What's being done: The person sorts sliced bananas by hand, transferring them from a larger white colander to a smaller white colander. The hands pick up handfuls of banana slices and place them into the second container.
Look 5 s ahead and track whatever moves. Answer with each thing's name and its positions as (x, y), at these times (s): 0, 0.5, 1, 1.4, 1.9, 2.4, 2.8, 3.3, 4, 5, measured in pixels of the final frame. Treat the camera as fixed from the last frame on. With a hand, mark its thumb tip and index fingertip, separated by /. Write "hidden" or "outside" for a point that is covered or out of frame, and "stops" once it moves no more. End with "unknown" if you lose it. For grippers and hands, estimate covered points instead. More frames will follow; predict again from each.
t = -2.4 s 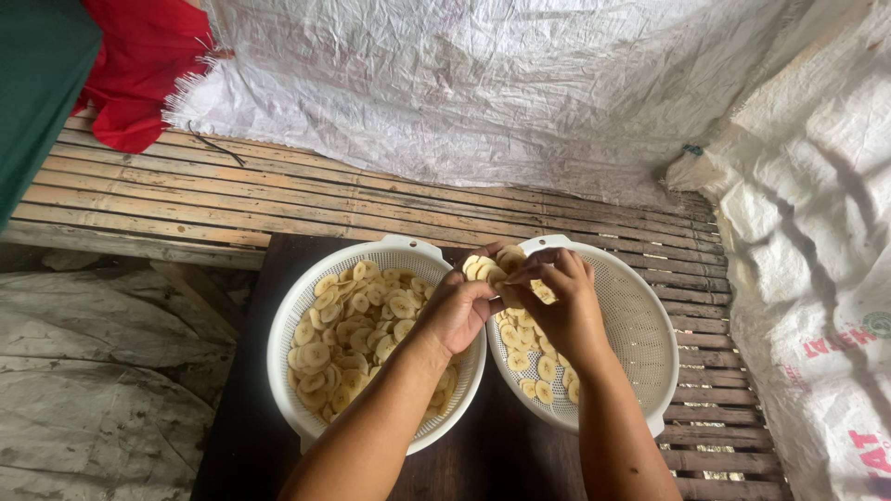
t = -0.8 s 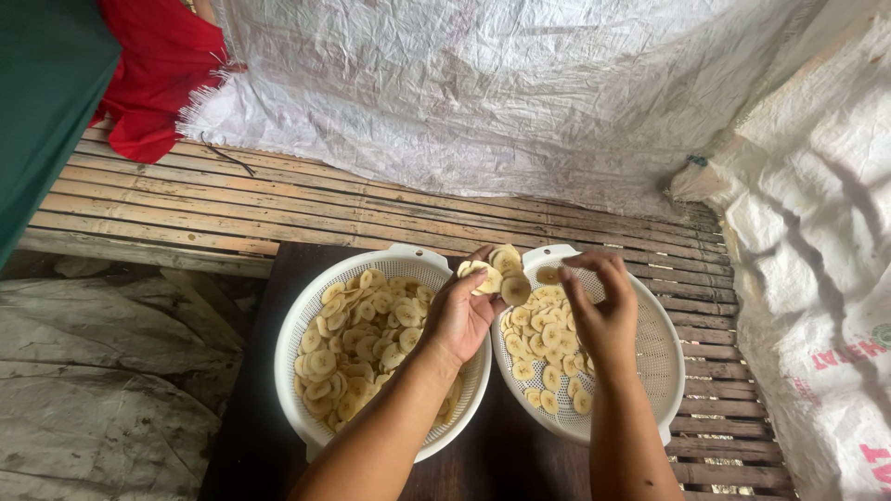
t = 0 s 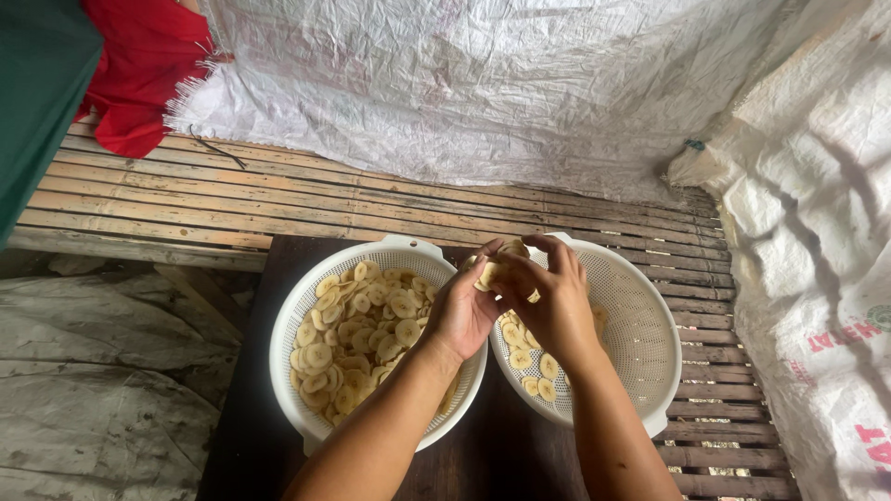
single banana slice: hidden (530, 263) (600, 252) hidden hidden hidden hidden hidden hidden hidden
left hand: (479, 258)/(503, 240) (476, 256)/(503, 242) (470, 252)/(496, 235) (473, 253)/(496, 234) (474, 256)/(497, 237) (486, 261)/(508, 244) (483, 258)/(509, 246) (477, 252)/(514, 253) (488, 260)/(521, 258) (489, 261)/(508, 242)
right hand: (501, 289)/(504, 259) (542, 266)/(539, 258) (619, 247)/(618, 245) (513, 287)/(516, 267) (519, 288)/(528, 275) (521, 281)/(525, 257) (522, 284)/(529, 260) (502, 287)/(503, 259) (514, 287)/(516, 250) (542, 272)/(544, 258)

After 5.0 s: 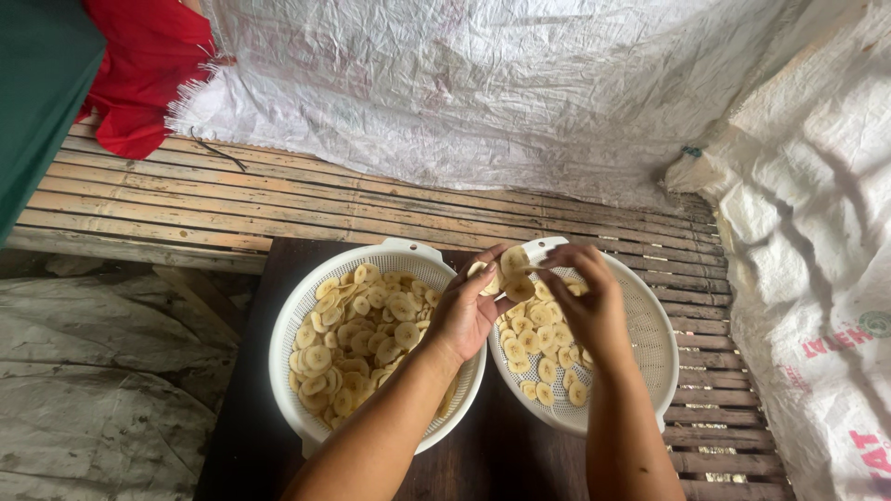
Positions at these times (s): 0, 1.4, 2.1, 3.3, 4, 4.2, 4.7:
left hand: (489, 266)/(508, 247) (502, 278)/(515, 259) (481, 264)/(494, 244) (483, 259)/(522, 254) (476, 258)/(515, 253) (471, 253)/(509, 246) (477, 258)/(514, 250)
right hand: (541, 276)/(544, 263) (566, 264)/(565, 255) (533, 287)/(531, 272) (508, 305)/(501, 280) (500, 304)/(503, 281) (547, 278)/(549, 267) (515, 284)/(513, 269)

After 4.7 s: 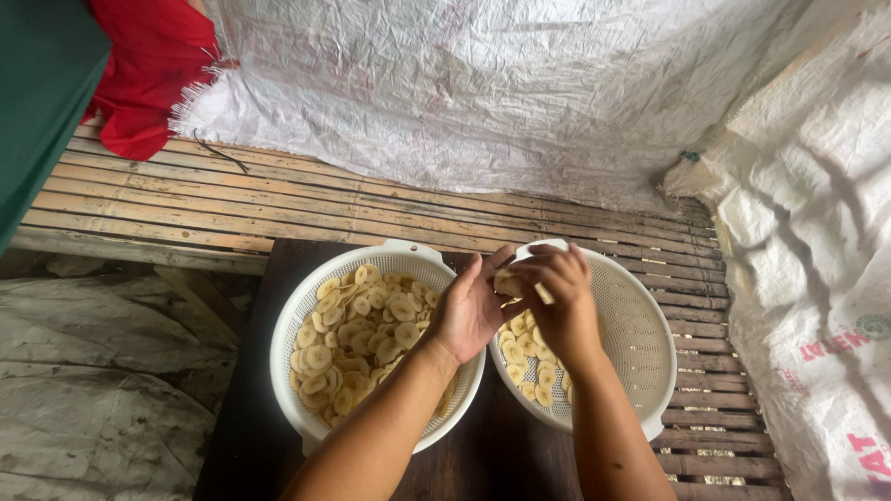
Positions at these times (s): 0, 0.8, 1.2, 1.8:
handful of banana slices: (507, 283) (516, 280) (528, 288) hidden
left hand: (477, 255)/(514, 247) (515, 289)/(516, 245) (525, 296)/(515, 248) (467, 272)/(456, 244)
right hand: (514, 280)/(512, 265) (564, 263)/(560, 255) (546, 273)/(544, 261) (567, 260)/(562, 254)

